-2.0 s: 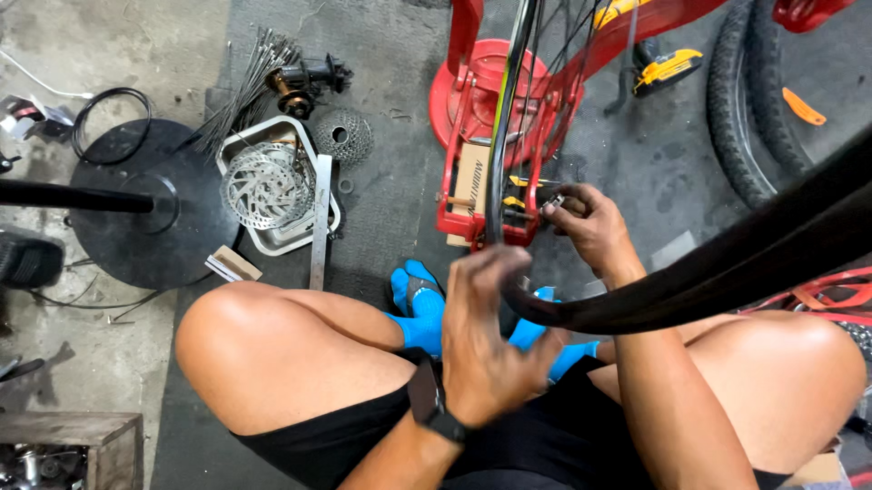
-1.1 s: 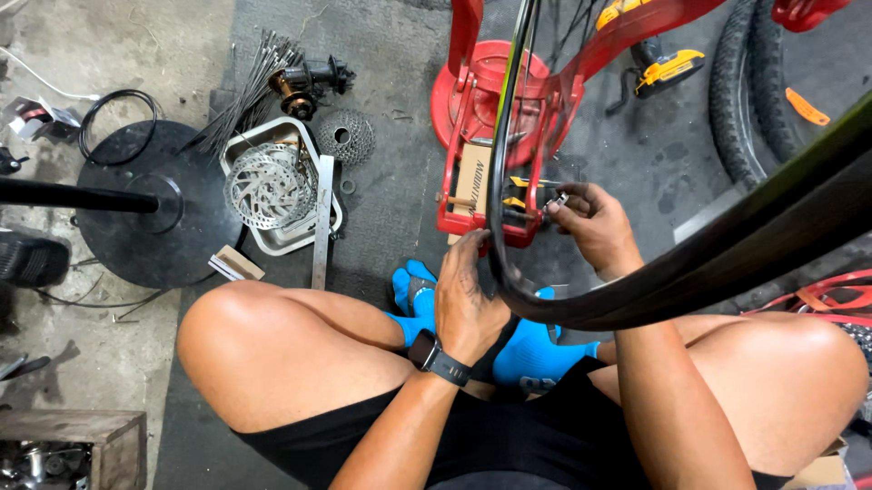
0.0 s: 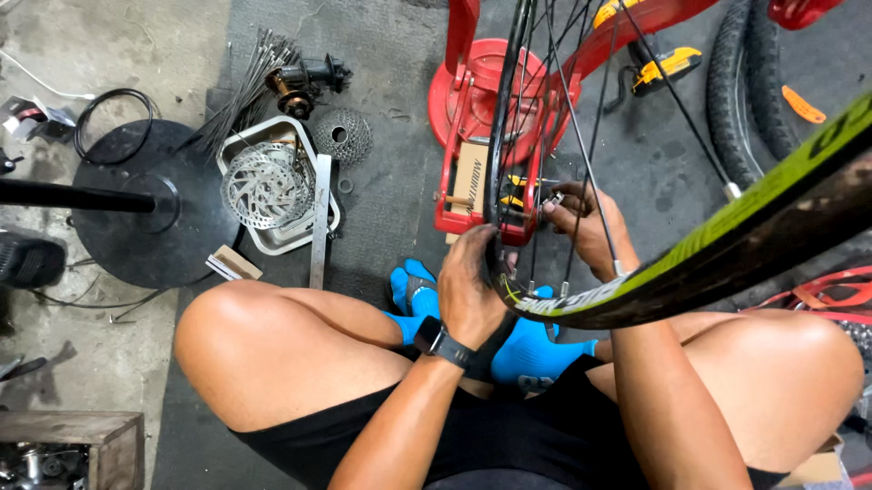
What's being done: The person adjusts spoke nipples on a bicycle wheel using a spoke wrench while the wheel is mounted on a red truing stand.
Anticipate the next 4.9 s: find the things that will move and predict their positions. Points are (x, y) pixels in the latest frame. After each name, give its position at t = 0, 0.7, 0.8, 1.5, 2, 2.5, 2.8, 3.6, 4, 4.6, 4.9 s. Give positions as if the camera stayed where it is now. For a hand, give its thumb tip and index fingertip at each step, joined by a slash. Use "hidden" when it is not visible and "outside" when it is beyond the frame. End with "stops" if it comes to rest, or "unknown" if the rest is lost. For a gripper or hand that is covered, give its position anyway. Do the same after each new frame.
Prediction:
small round silver spoke wrench: (552, 201) (551, 199) (549, 202) (507, 202) (499, 200) (502, 209) (508, 192) (511, 201) (507, 201) (503, 216) (503, 191)
left hand: (515, 258)/(492, 229) (522, 269)/(501, 246) (520, 257)/(499, 230) (514, 242)/(491, 208) (510, 251)/(471, 194) (511, 253)/(496, 215) (517, 253)/(486, 212) (512, 247)/(488, 207) (511, 255)/(476, 197) (510, 258)/(500, 224) (512, 262)/(486, 218)
right hand: (548, 208)/(552, 193) (552, 204)/(551, 185) (547, 204)/(547, 186) (506, 209)/(503, 189) (499, 215)/(494, 201) (505, 211)/(482, 206) (519, 195)/(518, 186) (506, 215)/(507, 193) (490, 212)/(495, 211) (499, 210)/(490, 206) (507, 191)/(501, 196)

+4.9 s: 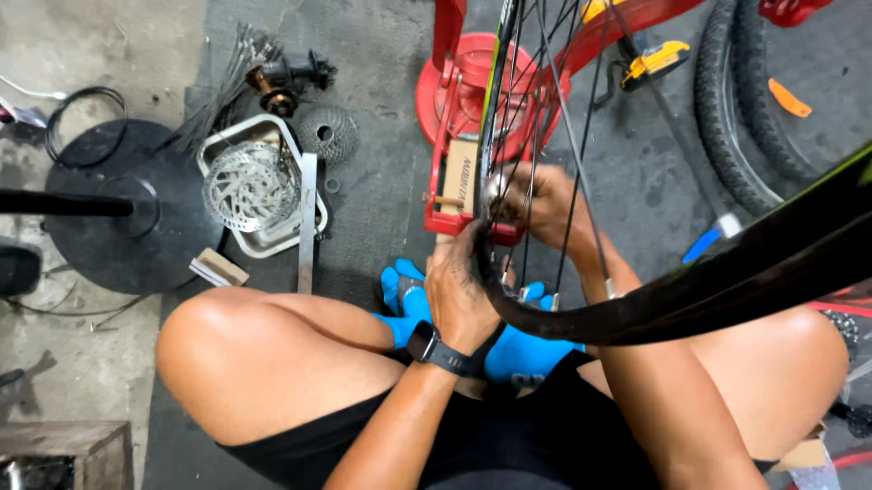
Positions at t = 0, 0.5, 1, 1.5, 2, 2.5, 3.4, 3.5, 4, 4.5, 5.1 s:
small round silver spoke wrench: (497, 189) (509, 199) (495, 204) (493, 199) (502, 206) (539, 187) (568, 210) (559, 210) hidden hidden hidden
left hand: (507, 263)/(480, 218) (513, 252)/(485, 204) (506, 249)/(476, 208) (506, 255)/(468, 186) (507, 255)/(497, 216) (518, 271)/(491, 241) (546, 305)/(503, 255) (548, 313)/(508, 269) (516, 280)/(479, 231) (524, 282)/(491, 245) (516, 269)/(492, 244)
right hand: (501, 189)/(495, 195) (517, 213)/(522, 194) (486, 213)/(500, 205) (492, 211)/(488, 198) (507, 198)/(489, 195) (538, 185)/(546, 195) (536, 208)/(538, 204) (529, 212)/(535, 202) (506, 220)/(509, 202) (505, 217)/(512, 202) (504, 217)/(504, 204)

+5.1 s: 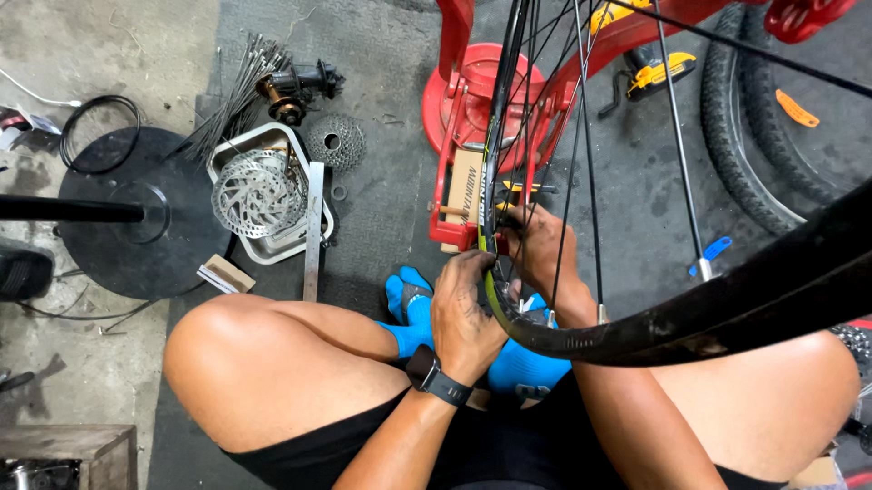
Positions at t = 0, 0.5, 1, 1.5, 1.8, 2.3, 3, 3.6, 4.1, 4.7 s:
small round silver spoke wrench: hidden hidden (549, 219) (557, 220) (564, 219) (556, 209) (526, 220) (504, 227) (503, 225) (492, 217)
left hand: (517, 283)/(493, 258) (517, 283)/(493, 256) (517, 289)/(499, 265) (516, 286)/(487, 249) (520, 290)/(489, 255) (520, 288)/(493, 262) (515, 273)/(482, 231) (512, 267)/(485, 225) (513, 269)/(485, 227) (505, 266)/(476, 218)
right hand: (505, 230)/(505, 217) (506, 229)/(503, 214) (523, 217)/(531, 206) (534, 223)/(539, 218) (539, 223)/(541, 218) (548, 221)/(545, 192) (532, 220)/(521, 210) (519, 227)/(508, 217) (509, 226)/(500, 211) (493, 234)/(500, 216)

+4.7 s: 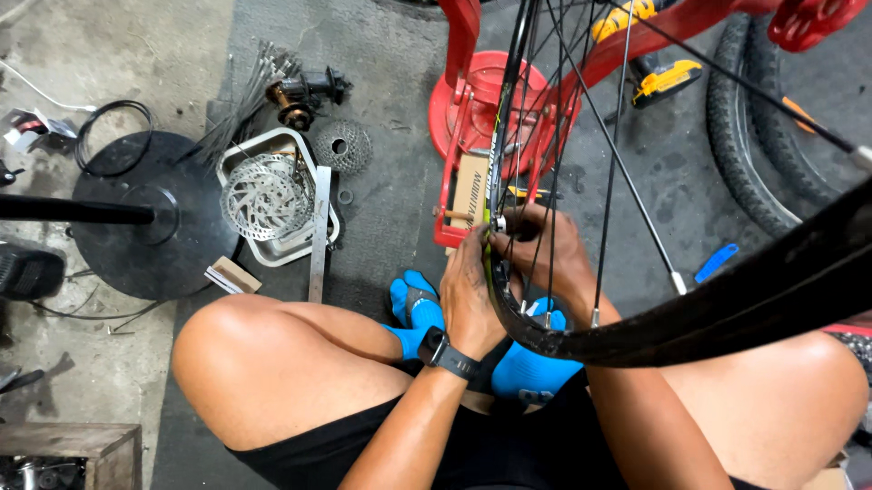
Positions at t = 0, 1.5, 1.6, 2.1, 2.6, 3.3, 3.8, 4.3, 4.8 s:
small round silver spoke wrench: (499, 223) (550, 205) (550, 206) (520, 215) (516, 216) (501, 223) (501, 213) (547, 207) (541, 208)
left hand: (511, 271)/(482, 223) (528, 275)/(469, 216) (524, 270)/(478, 219) (516, 272)/(489, 224) (514, 266)/(488, 225) (510, 275)/(480, 209) (522, 281)/(487, 232) stops
right hand: (499, 240)/(507, 223) (546, 218)/(556, 216) (546, 222)/(553, 216) (520, 231)/(517, 209) (518, 229)/(515, 210) (505, 241)/(487, 223) (497, 213)/(491, 208) (543, 220)/(548, 217) (535, 222)/(548, 212)

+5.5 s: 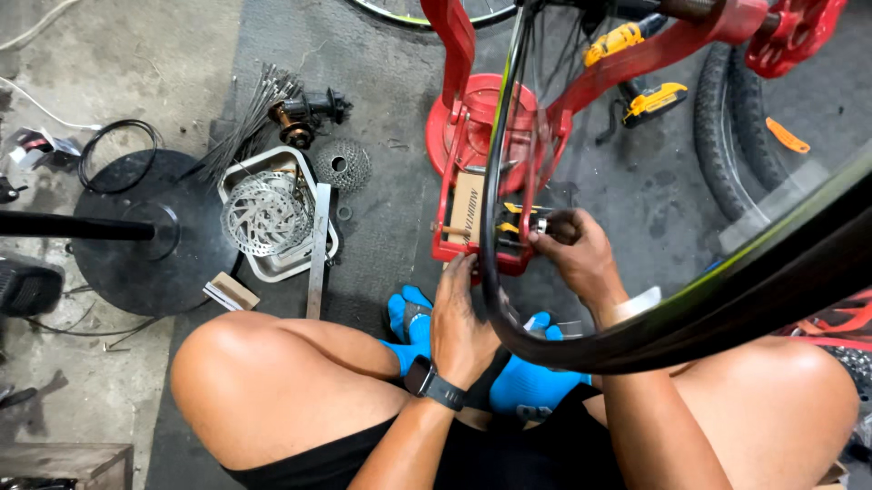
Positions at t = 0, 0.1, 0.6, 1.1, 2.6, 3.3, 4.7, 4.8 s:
left hand: (504, 300)/(469, 254) (505, 299)/(471, 253) (515, 301)/(480, 254) (515, 301)/(486, 256) (542, 333)/(523, 305) (510, 302)/(480, 260) (515, 302)/(491, 279) (516, 303)/(491, 281)

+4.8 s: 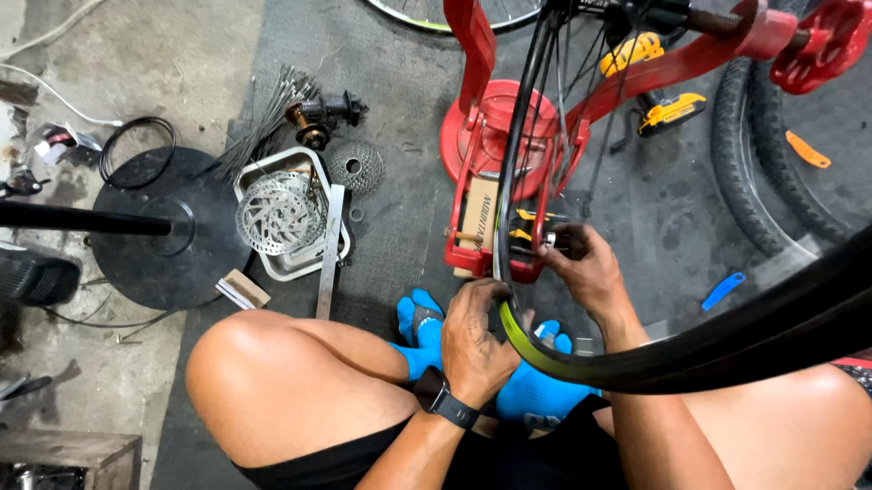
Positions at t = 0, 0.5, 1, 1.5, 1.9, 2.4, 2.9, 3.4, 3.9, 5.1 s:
left hand: (530, 315)/(505, 292) (574, 375)/(539, 342) (529, 316)/(502, 280) (534, 321)/(505, 296) (535, 325)/(509, 303) (534, 327)/(509, 306) (536, 326)/(512, 306) (517, 321)/(502, 284) (529, 319)/(496, 275) (532, 320)/(504, 290)

